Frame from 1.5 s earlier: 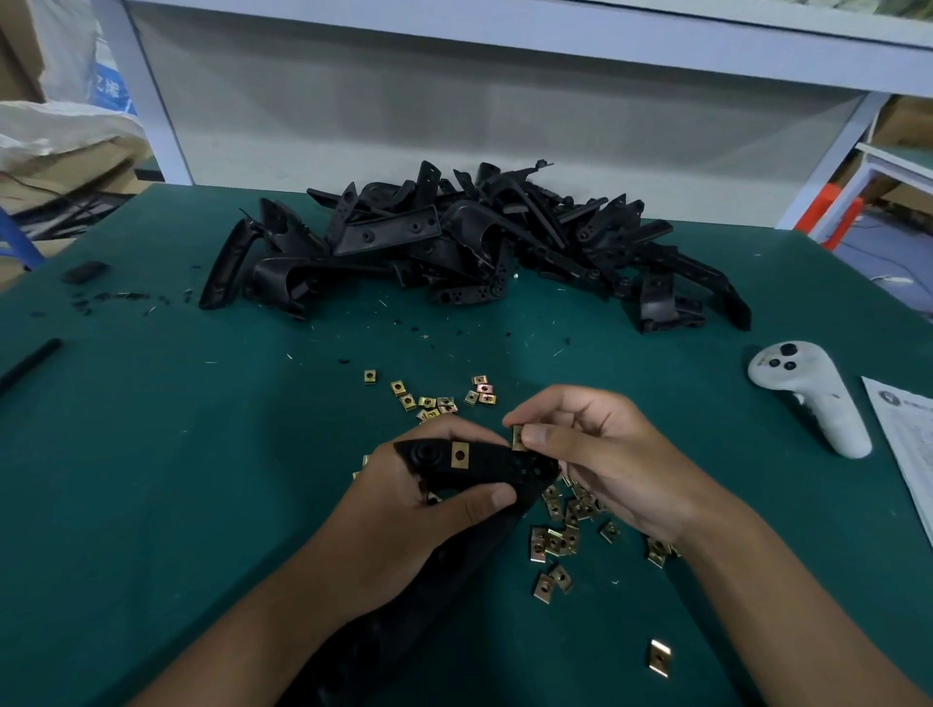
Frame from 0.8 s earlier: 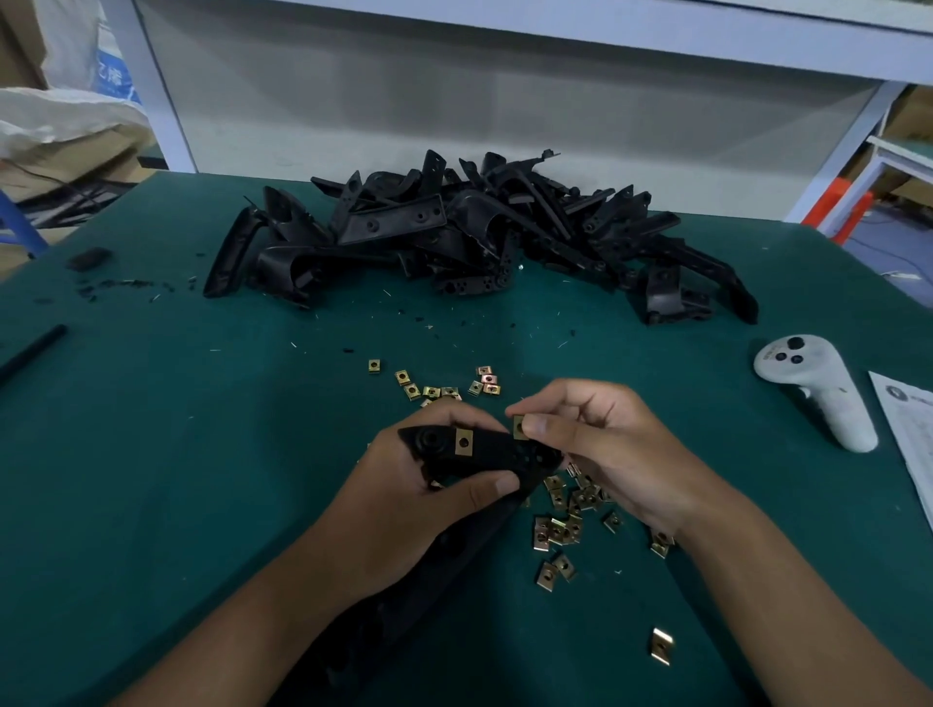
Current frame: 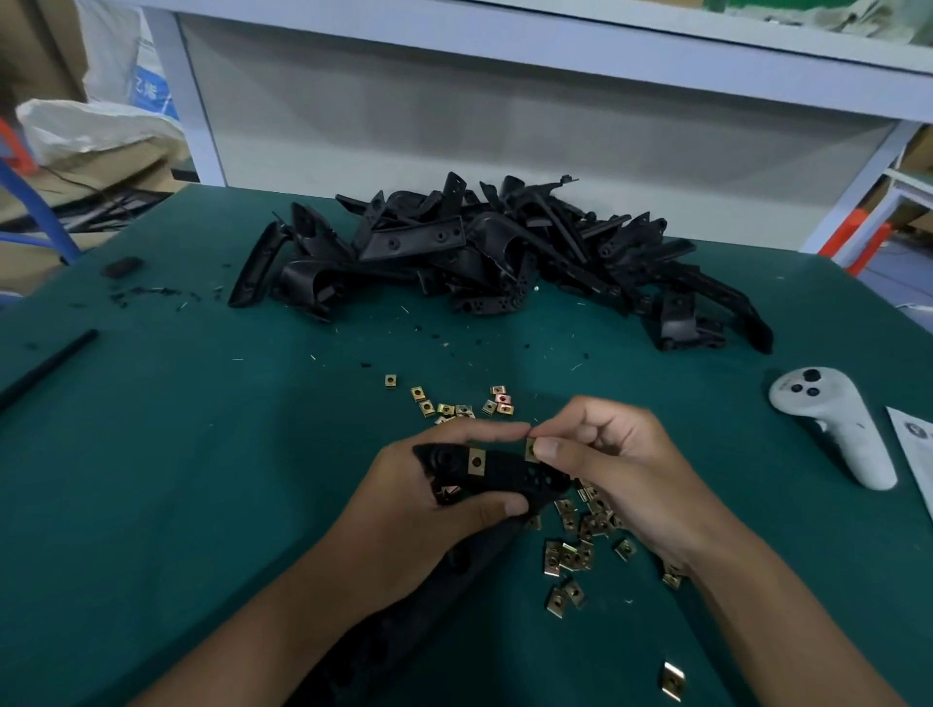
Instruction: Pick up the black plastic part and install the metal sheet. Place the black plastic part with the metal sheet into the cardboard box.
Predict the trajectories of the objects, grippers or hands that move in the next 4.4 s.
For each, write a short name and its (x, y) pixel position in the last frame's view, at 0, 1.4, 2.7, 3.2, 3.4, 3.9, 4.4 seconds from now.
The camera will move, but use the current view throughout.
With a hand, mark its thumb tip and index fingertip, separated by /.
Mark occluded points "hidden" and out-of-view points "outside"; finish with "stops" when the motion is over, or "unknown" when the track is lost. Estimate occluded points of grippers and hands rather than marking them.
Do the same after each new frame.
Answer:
black plastic bracket: (461, 554) outside hidden hidden hidden hidden hidden
black plastic bracket: (499, 238) (499, 238) (499, 238) (502, 235) (483, 237) (519, 268) (432, 441)
brass metal clip: (532, 449) outside hidden hidden hidden hidden hidden
left hand: (523, 500)/(530, 426) outside (369, 390)/(385, 429) (341, 373)/(366, 411) (342, 376)/(370, 409) (343, 377)/(373, 401) (412, 402)/(436, 379)
right hand: (535, 445)/(531, 442) outside (676, 476)/(661, 479) (476, 283)/(498, 259) (509, 251)/(519, 250) (589, 246)/(581, 256) (449, 362)/(461, 352)

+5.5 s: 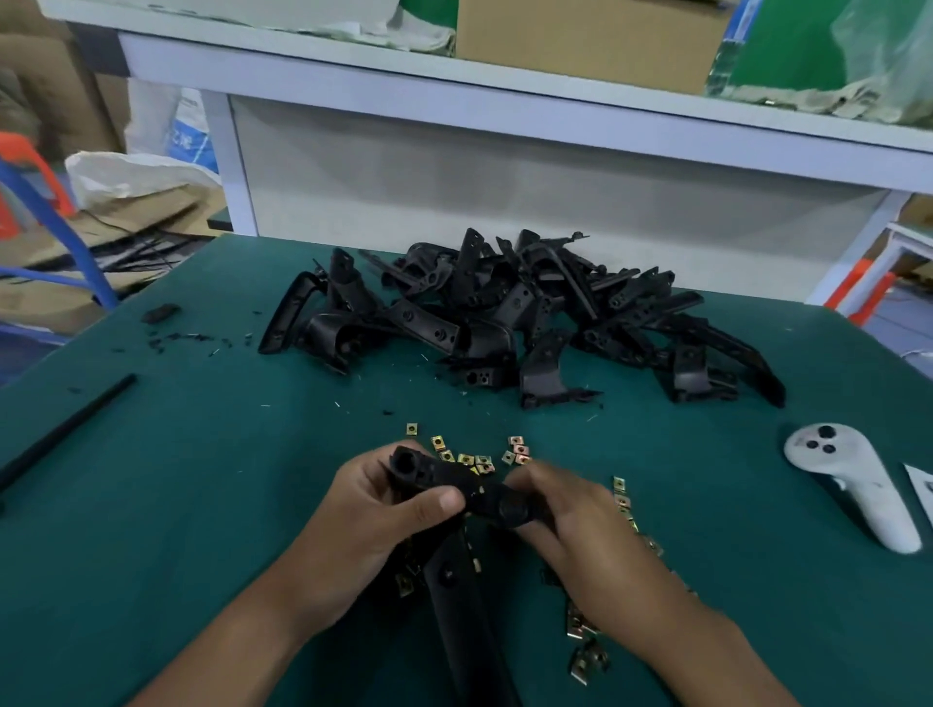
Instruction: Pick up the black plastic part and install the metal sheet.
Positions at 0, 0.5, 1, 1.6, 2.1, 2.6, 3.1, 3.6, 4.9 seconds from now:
black plastic bracket: (452, 554) (468, 585) (482, 600) (485, 596) (439, 627) (441, 619) (433, 591) (516, 596) (518, 608)
brass metal clip: hidden (515, 480) (506, 478) (505, 482) (498, 493) (488, 491) (519, 459) (531, 471) (506, 502)
left hand: (472, 492)/(439, 496) (511, 568)/(475, 519) (520, 571)/(499, 516) (515, 555)/(504, 502) (494, 517)/(495, 481) (489, 500)/(487, 483) (466, 477)/(466, 442) (500, 548)/(496, 475) (512, 570)/(485, 512)
right hand: (499, 517)/(501, 507) (525, 481)/(514, 467) (520, 480)/(514, 463) (520, 482)/(514, 472) (505, 496)/(502, 478) (502, 493)/(498, 481) (525, 461)/(523, 449) (528, 471)/(521, 466) (516, 496)/(506, 496)

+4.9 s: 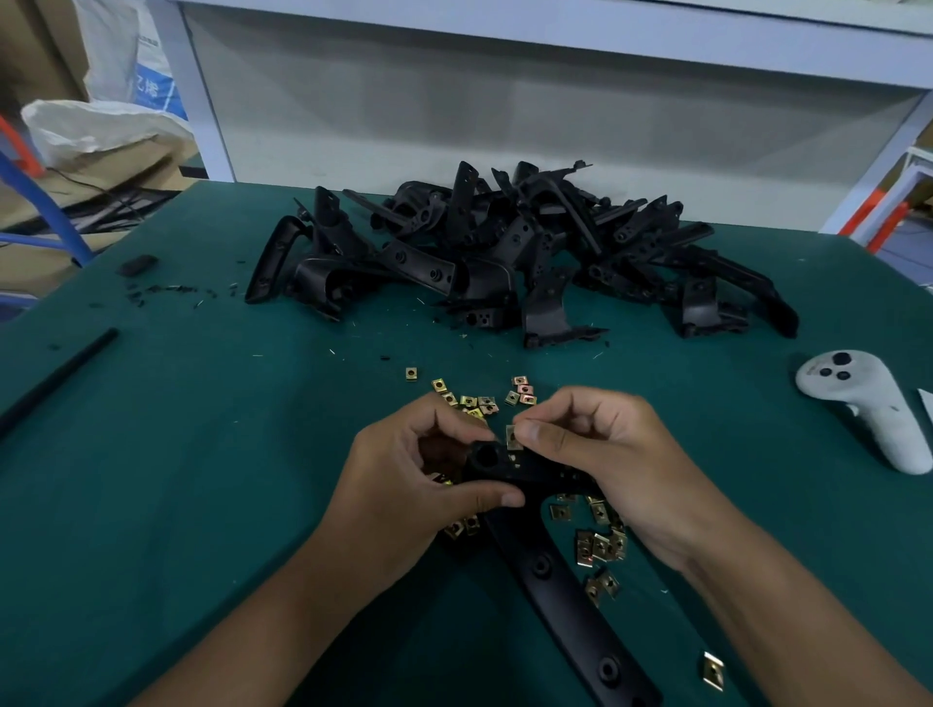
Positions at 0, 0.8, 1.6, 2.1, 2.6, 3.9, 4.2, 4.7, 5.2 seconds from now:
black plastic bracket: (531, 536) (518, 544) (528, 549) (524, 554) (524, 551) (464, 533) (464, 525) stops
brass metal clip: (513, 436) (509, 434) (518, 441) (516, 440) (510, 460) (478, 428) (466, 426) (458, 418) (458, 418)
brass metal clip: hidden hidden hidden hidden hidden (536, 403) (527, 420) (523, 424) (519, 426)
left hand: (521, 503)/(491, 447) (523, 492)/(503, 414) (531, 504)/(507, 438) (530, 507)/(507, 443) (523, 505)/(500, 442) (504, 477)/(488, 421) (502, 472)/(469, 412) (497, 460)/(457, 406) (493, 457)/(456, 404)
right hand: (523, 429)/(512, 430) (506, 429)/(511, 431) (515, 436)/(524, 444) (516, 435)/(522, 442) (513, 432)/(524, 462) (551, 410)/(542, 389) (539, 406)/(514, 395) (532, 416)/(513, 398) (531, 415)/(509, 402)

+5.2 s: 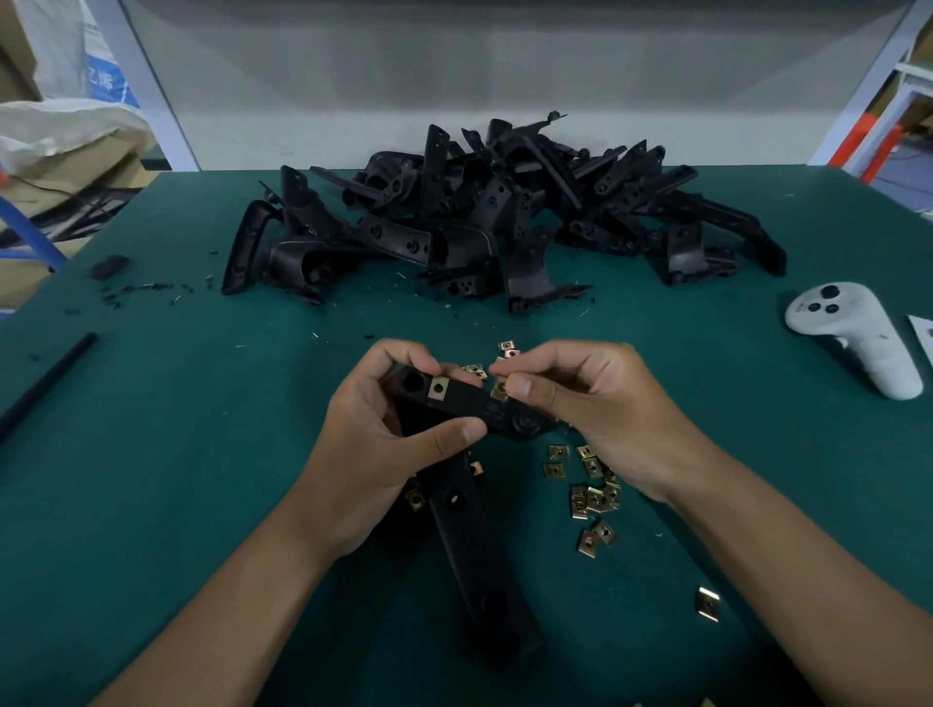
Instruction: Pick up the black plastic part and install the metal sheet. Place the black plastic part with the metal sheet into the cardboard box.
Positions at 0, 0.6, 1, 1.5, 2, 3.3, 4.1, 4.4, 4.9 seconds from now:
black plastic bracket: (452, 485) (449, 473) (467, 451) (495, 450) (641, 465) hidden hidden hidden hidden
black plastic bracket: (528, 277) (528, 277) (528, 277) (528, 277) (528, 277) (528, 277) (528, 277) (521, 278) (459, 275)
brass metal clip: (439, 388) (430, 377) (442, 365) (449, 371) (575, 378) hidden hidden hidden hidden
brass metal clip: (500, 389) (486, 393) (501, 373) (512, 368) (672, 385) hidden hidden hidden hidden
left hand: (477, 423)/(437, 374) (472, 411)/(431, 365) (459, 394)/(442, 356) (476, 402)/(454, 366) (594, 416)/(558, 366) (529, 395)/(490, 427) (416, 367)/(393, 370) (386, 350)/(377, 379) (329, 333)/(373, 316)
right hand: (511, 378)/(489, 367) (488, 434)/(471, 377) (502, 392)/(499, 350) (512, 387)/(509, 344) (661, 400)/(674, 344) outside (540, 293)/(538, 259) (555, 268)/(548, 267) (530, 206)/(520, 260)

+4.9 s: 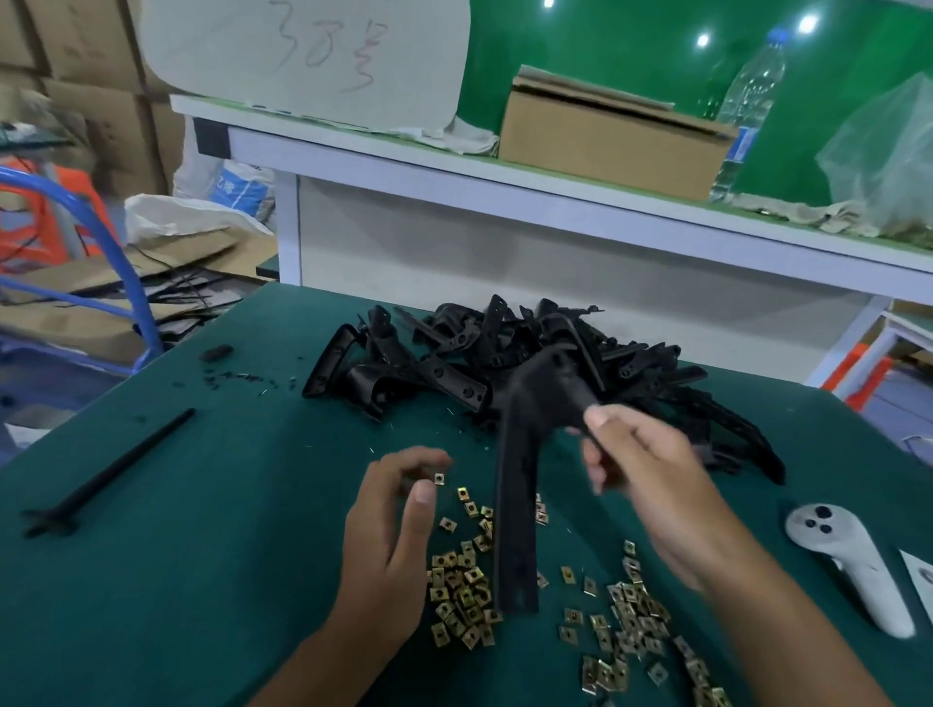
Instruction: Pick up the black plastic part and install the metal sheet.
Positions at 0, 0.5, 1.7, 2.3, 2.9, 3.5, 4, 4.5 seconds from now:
black plastic bracket: (525, 445) (442, 531) (533, 653) (540, 670) (537, 663) (529, 630) (519, 617) (519, 623)
brass metal clip: hidden hidden (549, 566) (548, 573) (545, 572) (521, 548) (506, 528) (507, 540)
left hand: (426, 472)/(448, 458) (438, 468)/(422, 464) (562, 636)/(522, 561) (565, 650)/(526, 580) (551, 637)/(539, 574) (541, 589)/(529, 546) (529, 553)/(510, 523) (538, 563)/(524, 525)
right hand: (587, 408)/(574, 445) (516, 553)/(508, 504) (559, 550)/(554, 550) (551, 561)/(552, 571) (567, 547)/(549, 566) (541, 582)/(520, 554) (557, 568)/(559, 547) (560, 552)/(556, 543)

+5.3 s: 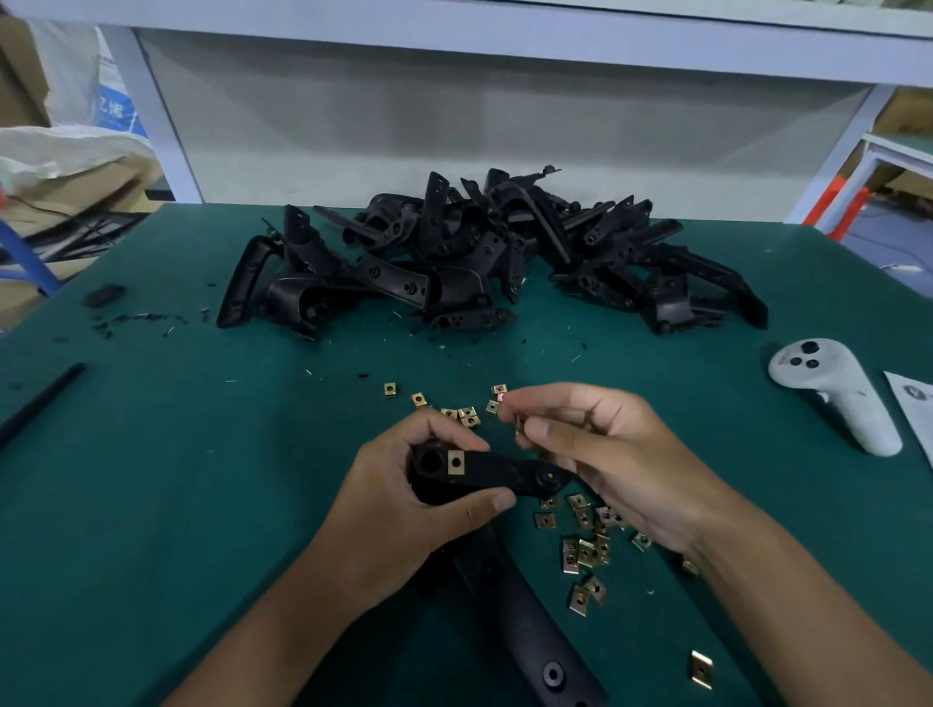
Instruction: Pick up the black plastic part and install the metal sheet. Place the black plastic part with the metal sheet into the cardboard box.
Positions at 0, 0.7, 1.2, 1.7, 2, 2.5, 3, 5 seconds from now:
black plastic bracket: (481, 551) (478, 555) (478, 545) (475, 537) (476, 529) (475, 529) (478, 532) hidden
brass metal clip: (456, 462) (454, 462) (447, 455) (436, 447) (432, 446) (428, 447) (432, 450) hidden
brass metal clip: (520, 426) (513, 450) (507, 445) (494, 432) (489, 426) (484, 425) (489, 445) hidden
left hand: (513, 499)/(485, 456) (511, 495)/(482, 456) (503, 487)/(472, 449) (492, 465)/(490, 417) (489, 465)/(486, 413) (482, 471)/(482, 422) (488, 469)/(487, 437) (557, 432)/(568, 488)
right hand: (533, 428)/(505, 402) (521, 441)/(498, 428) (531, 418)/(496, 421) (499, 482)/(495, 398) (493, 477)/(507, 377) (495, 471)/(490, 400) (494, 462)/(492, 432) outside

